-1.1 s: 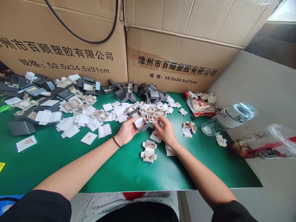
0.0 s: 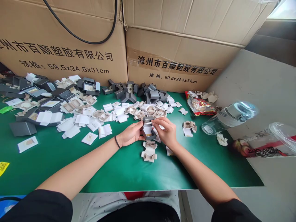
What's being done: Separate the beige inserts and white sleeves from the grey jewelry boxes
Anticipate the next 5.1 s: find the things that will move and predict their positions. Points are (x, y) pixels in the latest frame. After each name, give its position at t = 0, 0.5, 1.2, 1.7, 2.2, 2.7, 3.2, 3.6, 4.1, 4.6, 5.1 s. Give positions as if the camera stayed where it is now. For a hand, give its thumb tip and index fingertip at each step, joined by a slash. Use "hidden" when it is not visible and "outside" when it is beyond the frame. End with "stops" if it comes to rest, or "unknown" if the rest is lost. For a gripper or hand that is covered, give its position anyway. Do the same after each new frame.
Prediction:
grey hinged jewelry box: (148, 128) (149, 128) (150, 130) (149, 132) (141, 126) (142, 126) (139, 127) stops
small white lid pad: (149, 123) (149, 124) (149, 125) (149, 126) (140, 120) (141, 121) (140, 121) (139, 120) stops
white and beige folded box insert: hidden hidden hidden hidden (164, 119) (162, 116) (157, 119) (153, 124) (149, 122) (149, 124) (148, 125)
left hand: (144, 122)/(149, 124) (145, 122)/(150, 125) (146, 123)/(151, 125) (147, 127)/(152, 126) (143, 120)/(147, 119) (143, 119)/(149, 120) (141, 120)/(148, 121) (140, 119)/(146, 120) (138, 117)/(144, 117) (139, 118)/(145, 119) (140, 119)/(146, 119)
right hand: (155, 123)/(152, 124) (154, 124)/(150, 124) (154, 123)/(155, 124) (153, 125)/(155, 125) (163, 118)/(162, 120) (162, 118)/(158, 117) (159, 117)/(157, 117) (155, 121)/(153, 120) (153, 126)/(151, 115) (152, 128)/(149, 118) (150, 129)/(147, 120)

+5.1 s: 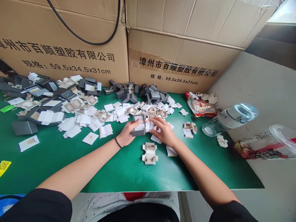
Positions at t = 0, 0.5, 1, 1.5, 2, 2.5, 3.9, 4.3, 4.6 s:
white and beige folded box insert: (149, 125) (150, 125) (154, 121) (151, 122) (153, 121) (148, 125) (147, 129) stops
left hand: (141, 119)/(147, 120) (142, 121)/(147, 122) (140, 117)/(144, 116) (144, 119)/(145, 121) (144, 121)/(145, 122) (144, 123)/(144, 121) (145, 123)/(142, 123) (147, 125)/(143, 124) (147, 124)/(143, 123)
right hand: (151, 129)/(148, 120) (150, 131)/(148, 121) (153, 126)/(154, 118) (152, 127)/(152, 118) (152, 126)/(153, 118) (148, 131)/(148, 122) (146, 133)/(146, 127) (147, 134)/(145, 129) (146, 135)/(144, 132)

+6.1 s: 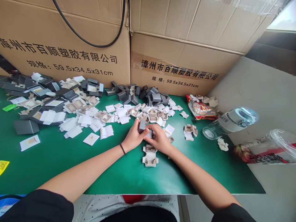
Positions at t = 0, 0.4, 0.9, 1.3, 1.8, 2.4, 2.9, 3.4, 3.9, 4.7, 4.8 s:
grey hinged jewelry box: (143, 127) (144, 127) (145, 128) (146, 128) (143, 127) (143, 127) (141, 127) (151, 123) (148, 125) (150, 124) (150, 123)
left hand: (149, 128)/(144, 126) (149, 129)/(145, 126) (150, 129)/(145, 126) (152, 132)/(147, 127) (149, 128)/(146, 126) (148, 127)/(144, 125) (146, 126)/(145, 121) (149, 127)/(151, 123) (148, 125)/(150, 121) stops
right hand: (144, 137)/(145, 129) (145, 136)/(144, 128) (147, 136)/(146, 134) (147, 139)/(149, 139) (146, 136)/(143, 133) (145, 135)/(142, 131) (142, 140)/(143, 131) (148, 133)/(150, 125) (151, 130)/(149, 126) stops

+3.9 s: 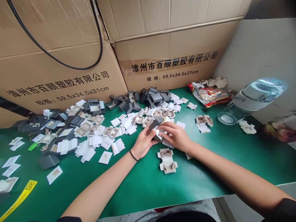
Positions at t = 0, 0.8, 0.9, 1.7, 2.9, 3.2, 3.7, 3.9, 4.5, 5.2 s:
grey hinged jewelry box: (155, 129) (157, 128) (157, 127) (157, 127) (157, 129) (157, 130) (159, 133) (160, 134) (160, 135) (156, 135)
white and beige folded box insert: (158, 133) hidden hidden hidden (159, 134) (159, 133) (159, 140) (160, 141) (160, 143) (158, 143)
left hand: (155, 130)/(157, 125) (158, 132)/(155, 123) (157, 131)/(155, 123) (156, 131)/(157, 124) (156, 131)/(158, 125) (156, 130)/(157, 123) (159, 131)/(161, 131) (160, 132)/(162, 137) (160, 132)/(161, 130) (155, 134)/(153, 129)

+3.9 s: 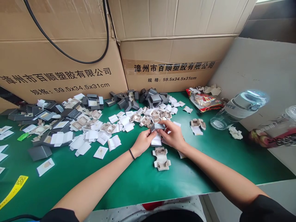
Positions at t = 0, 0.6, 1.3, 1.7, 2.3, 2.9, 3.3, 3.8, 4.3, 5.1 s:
left hand: (157, 131)/(158, 136) (156, 131)/(157, 129) (152, 132)/(151, 127) (156, 135)/(154, 128) (155, 136)/(157, 127) (155, 136)/(157, 127) (151, 132)/(151, 125) (152, 133)/(151, 128) (151, 133)/(152, 128) (152, 135)/(152, 126)
right hand: (160, 129)/(159, 126) (160, 130)/(156, 126) (154, 134)/(153, 133) (157, 133)/(155, 133) (157, 136)/(154, 128) (157, 135)/(157, 134) (156, 132)/(156, 128) (158, 132)/(156, 126) (157, 133)/(157, 122) (157, 136)/(156, 129)

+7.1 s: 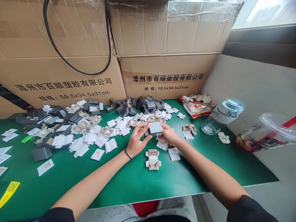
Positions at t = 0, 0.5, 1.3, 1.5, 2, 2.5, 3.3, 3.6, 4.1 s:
grey hinged jewelry box: (155, 129) (148, 113) (150, 102) stops
grey hinged jewelry box: hidden hidden (146, 101) (148, 102) (132, 114) (135, 116) (143, 126) (148, 130) (148, 129)
small white lid pad: hidden hidden hidden hidden hidden (161, 120) (163, 122) (170, 119) (158, 126)
left hand: (150, 136)/(151, 124) (149, 116)/(148, 105) (156, 106)/(149, 97) (154, 103)/(145, 95) (134, 116)/(133, 111) (137, 120)/(134, 112) (139, 125)/(147, 127) (144, 128)/(151, 130) (146, 128)/(151, 128)
right hand: (156, 129)/(154, 128) (161, 125)/(161, 117) (160, 125)/(159, 120) (160, 125)/(159, 120) (160, 126)/(158, 123) (161, 124)/(159, 120) (166, 121)/(163, 117) (172, 118)/(171, 114) (159, 125)/(159, 126)

